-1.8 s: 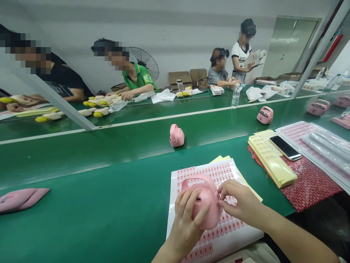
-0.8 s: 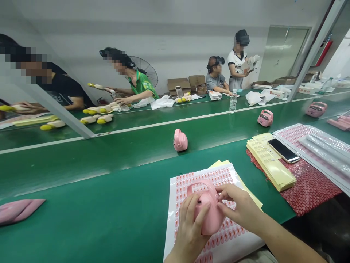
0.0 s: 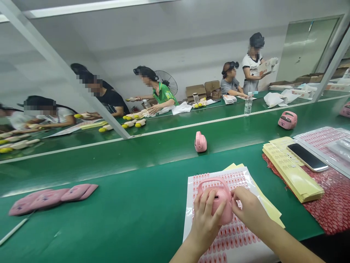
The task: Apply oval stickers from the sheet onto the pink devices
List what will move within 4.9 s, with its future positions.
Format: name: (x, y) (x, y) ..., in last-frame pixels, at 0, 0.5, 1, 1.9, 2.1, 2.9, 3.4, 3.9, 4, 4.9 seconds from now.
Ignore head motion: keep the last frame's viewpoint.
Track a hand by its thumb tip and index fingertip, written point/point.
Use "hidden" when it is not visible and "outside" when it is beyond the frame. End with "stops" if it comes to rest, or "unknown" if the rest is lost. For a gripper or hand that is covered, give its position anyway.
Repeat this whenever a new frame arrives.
pink device with handle: (218, 202) (217, 206) (222, 219) (222, 220) (224, 223) (232, 240) (232, 234) (233, 238) (234, 242) (221, 219)
left hand: (216, 209)/(225, 201) (220, 213)/(215, 201) (226, 232)/(213, 211) (227, 233)/(210, 210) (229, 245)/(212, 211) outside/(219, 214) outside/(218, 212) outside/(219, 216) outside/(218, 217) (220, 228)/(218, 217)
right hand: (236, 198)/(235, 205) (226, 201)/(226, 197) (236, 217)/(224, 215) (231, 217)/(224, 214) (229, 218)/(225, 219) (235, 240)/(236, 229) (242, 257)/(226, 221) (237, 231)/(231, 228) (239, 225)/(232, 226) (235, 217)/(233, 209)

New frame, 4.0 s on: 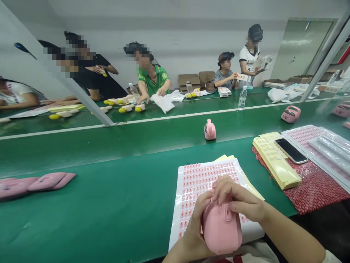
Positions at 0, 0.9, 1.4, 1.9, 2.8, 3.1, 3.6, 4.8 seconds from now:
pink device with handle: (221, 224) (210, 204) (210, 190) (206, 188) (202, 191) (203, 194) (191, 150) (213, 159)
left hand: (229, 250)/(207, 202) (209, 212)/(207, 201) (205, 196)/(210, 186) (201, 195)/(206, 184) (208, 201)/(193, 185) (207, 207)/(192, 187) (198, 182)/(187, 168) (198, 182)/(196, 166)
right hand: (227, 208)/(221, 209) (224, 202)/(222, 195) (221, 190)/(220, 187) (218, 187)/(215, 184) (206, 196)/(203, 178) (206, 175)/(204, 170) (197, 142)/(202, 143) (224, 156)/(222, 153)

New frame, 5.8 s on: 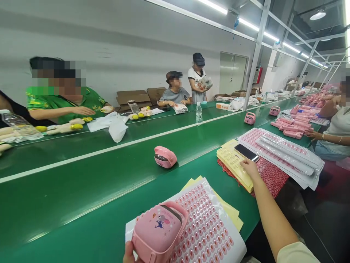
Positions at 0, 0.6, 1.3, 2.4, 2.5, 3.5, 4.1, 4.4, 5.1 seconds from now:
small white label: hidden (173, 219) (166, 227) hidden hidden hidden hidden hidden hidden
left hand: (131, 239)/(149, 217) (140, 235)/(147, 218) (144, 234)/(143, 223) unknown
right hand: (240, 162)/(242, 165) (172, 219)/(178, 217) (172, 225)/(171, 231) (235, 175)/(234, 169) (229, 192)/(226, 185) (192, 237)/(192, 246) (175, 222)/(176, 235) (175, 219)/(177, 235) (173, 219)/(179, 231)

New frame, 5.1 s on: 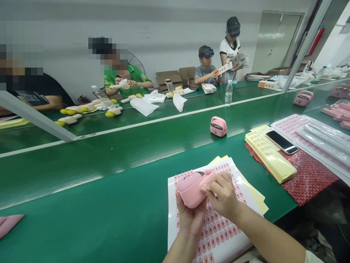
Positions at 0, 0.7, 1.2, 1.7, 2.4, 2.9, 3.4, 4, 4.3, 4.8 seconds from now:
pink device with handle: (194, 187) (186, 186) (188, 186) (193, 186) (213, 197) (220, 200) stops
pink oval sticker: hidden hidden hidden (201, 183) (233, 195) (221, 195) (221, 194) (220, 194) (222, 195) hidden
left hand: (181, 192)/(189, 179) (170, 191)/(181, 174) (173, 191)/(180, 174) (178, 188)/(192, 174) (214, 218)/(191, 183) (224, 219)/(212, 193) (226, 213)/(214, 191) (226, 211)/(214, 191) (227, 213)/(214, 192) (229, 215)/(218, 194)
right hand: (205, 185)/(209, 195) (206, 255)/(203, 245) (211, 253)/(215, 255) (210, 203)/(209, 211) (238, 194)/(233, 196) (231, 200)/(223, 202) (233, 202)/(223, 201) (232, 201)/(222, 200) (231, 201)/(224, 201) (231, 212)/(226, 210)

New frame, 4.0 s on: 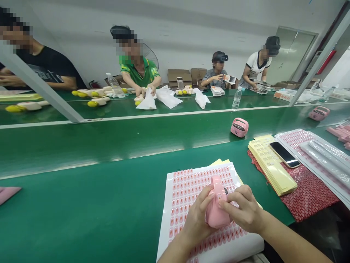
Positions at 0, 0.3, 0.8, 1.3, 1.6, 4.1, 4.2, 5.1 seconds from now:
pink device with handle: (218, 205) (220, 207) (219, 209) (215, 211) (204, 209) (203, 124) stops
left hand: (222, 217)/(214, 194) (223, 219)/(213, 195) (224, 221)/(217, 197) (225, 231)/(213, 198) (213, 234)/(197, 185) unknown
right hand: (231, 206)/(221, 204) (230, 207)/(222, 206) (229, 219)/(224, 215) (228, 183)/(224, 182) (220, 182)/(214, 189) (215, 166)/(215, 166) (215, 167)/(214, 167) (214, 169)/(213, 171)

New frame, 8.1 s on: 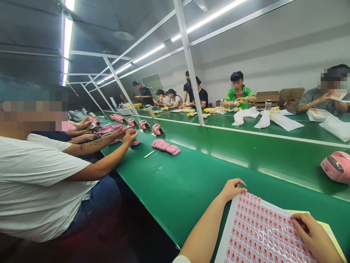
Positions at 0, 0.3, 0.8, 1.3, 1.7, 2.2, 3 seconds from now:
left hand: (247, 188)/(246, 186) (245, 186)/(244, 183) (239, 180)/(238, 177) stops

